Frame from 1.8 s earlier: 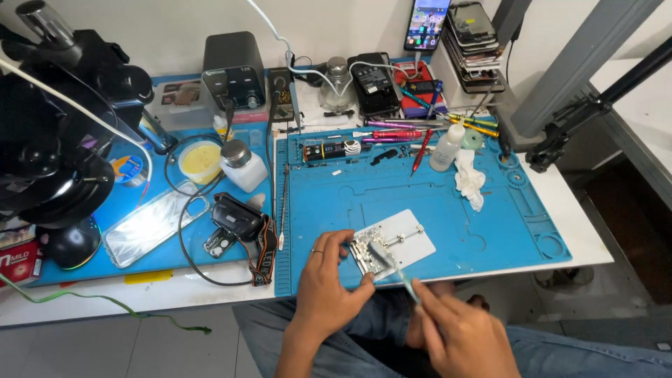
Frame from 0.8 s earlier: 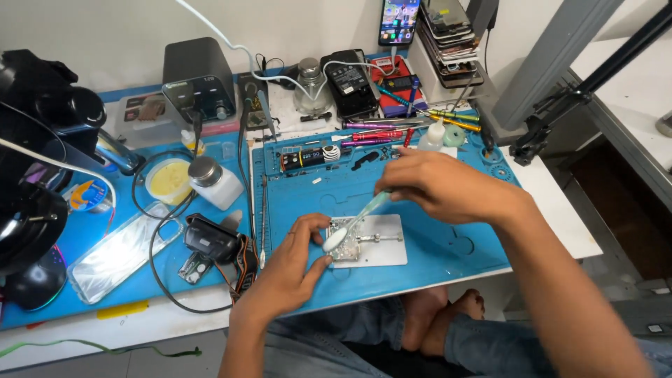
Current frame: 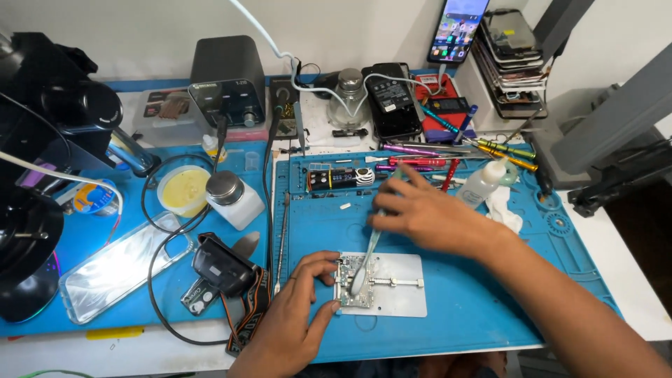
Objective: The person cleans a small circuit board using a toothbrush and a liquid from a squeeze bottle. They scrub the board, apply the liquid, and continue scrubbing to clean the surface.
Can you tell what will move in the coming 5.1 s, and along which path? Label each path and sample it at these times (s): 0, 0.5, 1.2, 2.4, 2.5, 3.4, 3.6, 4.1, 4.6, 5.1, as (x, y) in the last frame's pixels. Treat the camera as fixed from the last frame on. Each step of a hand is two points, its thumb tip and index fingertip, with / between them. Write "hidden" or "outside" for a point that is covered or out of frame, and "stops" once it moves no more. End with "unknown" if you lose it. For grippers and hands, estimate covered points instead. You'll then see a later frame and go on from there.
green and white toothbrush: (377, 231) (374, 239) (379, 215) (378, 208) (370, 233) (373, 221) (371, 215) (365, 245) (378, 226) (380, 236)
right hand: (396, 216)/(374, 221) (384, 232)/(370, 231) (389, 211)/(375, 209) (397, 200)/(372, 196) (381, 223)/(363, 220) (394, 212)/(368, 210) (392, 205)/(367, 201) (375, 238)/(359, 234) (394, 213)/(373, 208) (395, 224)/(370, 228)

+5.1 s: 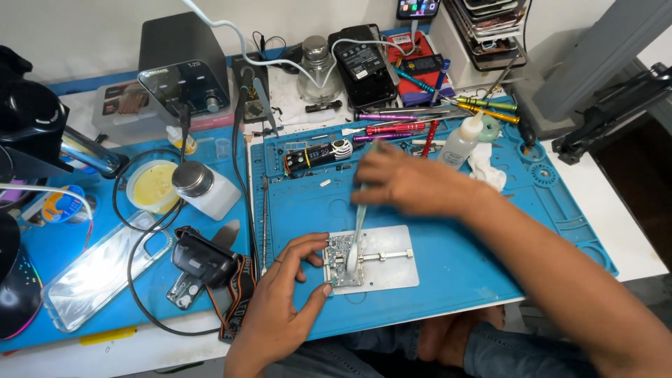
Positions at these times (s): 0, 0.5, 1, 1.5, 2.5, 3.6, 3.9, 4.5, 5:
green and white toothbrush: (362, 208) (363, 226) (360, 189) (362, 201) (360, 189) (350, 198) (349, 198) (353, 185) (363, 181)
right hand: (375, 194)/(350, 201) (378, 210)/(355, 215) (388, 171)/(354, 173) (382, 190)/(352, 194) (388, 174)/(354, 174) (366, 187)/(340, 186) (367, 184)/(340, 186) (377, 173)/(345, 172) (402, 164)/(367, 165)

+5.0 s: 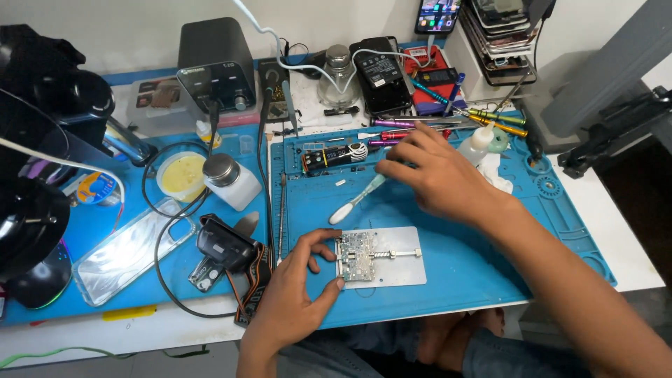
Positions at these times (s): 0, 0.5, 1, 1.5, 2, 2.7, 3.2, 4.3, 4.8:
green and white toothbrush: (378, 182) (411, 260) (403, 289) (461, 222) (470, 218) stops
clear squeeze bottle with needle tip: (475, 146) (475, 146) (475, 146) (475, 146) (470, 156) (434, 321) (423, 317) (417, 316) (413, 311)
left hand: (343, 278)/(339, 232) (371, 290)/(341, 214) (375, 292)/(345, 211) (384, 298)/(355, 221) (373, 293)/(355, 226) (372, 296)/(351, 226) stops
right hand: (415, 168)/(382, 166) (448, 283)/(412, 251) (446, 315)/(407, 280) (468, 244)/(462, 212) (460, 167)/(475, 140) (437, 345)/(417, 307) (418, 340)/(405, 309) (410, 334)/(397, 305) (404, 328)/(395, 300)

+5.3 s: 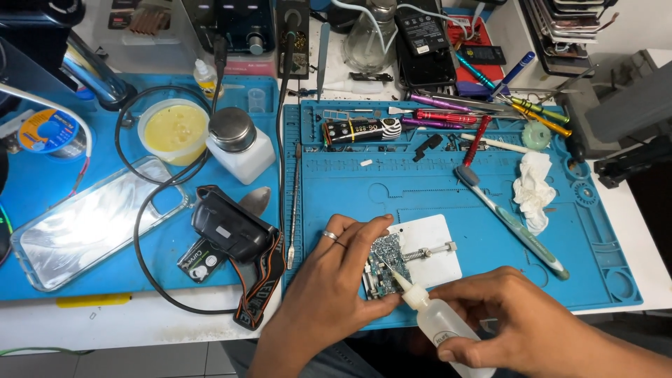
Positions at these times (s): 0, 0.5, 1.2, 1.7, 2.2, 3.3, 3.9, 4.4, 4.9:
clear squeeze bottle with needle tip: (446, 329) (449, 330) (455, 326) (448, 328) (455, 325) (458, 328) (457, 342) (462, 360) (467, 367)
left hand: (400, 298)/(389, 219) (397, 299)/(393, 219) (369, 283)/(380, 215) (368, 281)/(381, 218) (361, 277)/(376, 217) stops
right hand: (437, 347)/(417, 305) (439, 350)/(419, 318) (447, 341)/(427, 301) (438, 344)/(419, 309) (447, 342)/(430, 299) (452, 341)/(432, 306) (453, 358)/(431, 318) (458, 377)/(437, 332) outside/(432, 346)

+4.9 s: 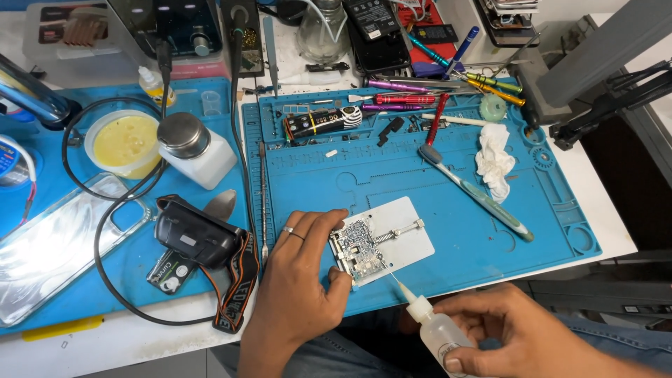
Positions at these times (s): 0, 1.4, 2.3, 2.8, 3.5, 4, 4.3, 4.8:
clear squeeze bottle with needle tip: (445, 338) (447, 337) (436, 340) (431, 340) (432, 336) (426, 335) (428, 333) (430, 331)
right hand: (442, 359)/(413, 323) (445, 360)/(419, 321) (436, 360)/(413, 320) (432, 360)/(407, 312) (430, 353)/(408, 309) (424, 356)/(402, 311) (429, 354)/(407, 307) (429, 349)/(409, 304)

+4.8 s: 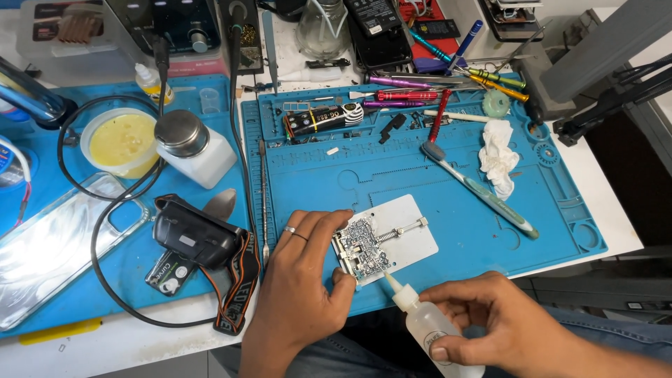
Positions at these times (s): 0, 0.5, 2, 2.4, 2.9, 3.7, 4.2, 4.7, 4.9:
clear squeeze bottle with needle tip: (435, 331) (423, 327) (429, 341) (430, 345) (438, 340) (446, 341) (446, 340) (444, 333) (440, 331)
right hand: (433, 350)/(412, 304) (419, 340)/(395, 299) (429, 361)/(404, 315) (432, 370)/(410, 329) (438, 360)/(419, 310) (447, 363)/(427, 316) (449, 362)/(429, 316) (441, 348)/(422, 308) (436, 346)/(418, 307)

